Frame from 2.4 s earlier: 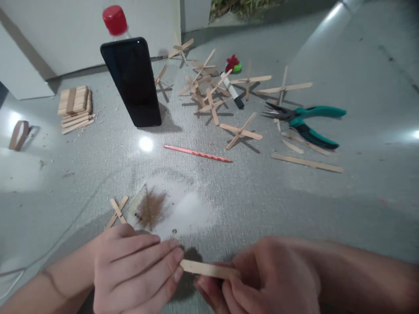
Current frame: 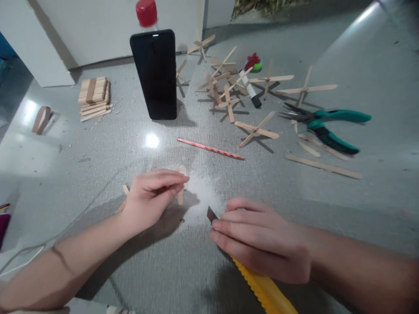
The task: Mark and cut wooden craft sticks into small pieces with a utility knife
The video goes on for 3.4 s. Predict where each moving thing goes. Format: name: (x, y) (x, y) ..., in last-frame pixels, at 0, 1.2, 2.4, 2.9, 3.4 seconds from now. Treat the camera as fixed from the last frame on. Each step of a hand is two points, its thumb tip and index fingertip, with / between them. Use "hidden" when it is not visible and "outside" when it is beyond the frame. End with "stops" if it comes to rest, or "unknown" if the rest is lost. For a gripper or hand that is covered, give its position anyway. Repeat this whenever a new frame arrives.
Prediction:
wooden craft stick: (181, 186) (199, 209) (201, 212) (205, 214) (201, 211)
left hand: (181, 188)/(190, 183) (198, 210)/(195, 209) (198, 212)/(197, 216) (194, 215)/(200, 220) (198, 211)/(196, 212)
right hand: (224, 240)/(215, 241) (222, 235)/(220, 247) (223, 236)/(219, 243) (222, 237)/(234, 263) (220, 238)/(237, 262)

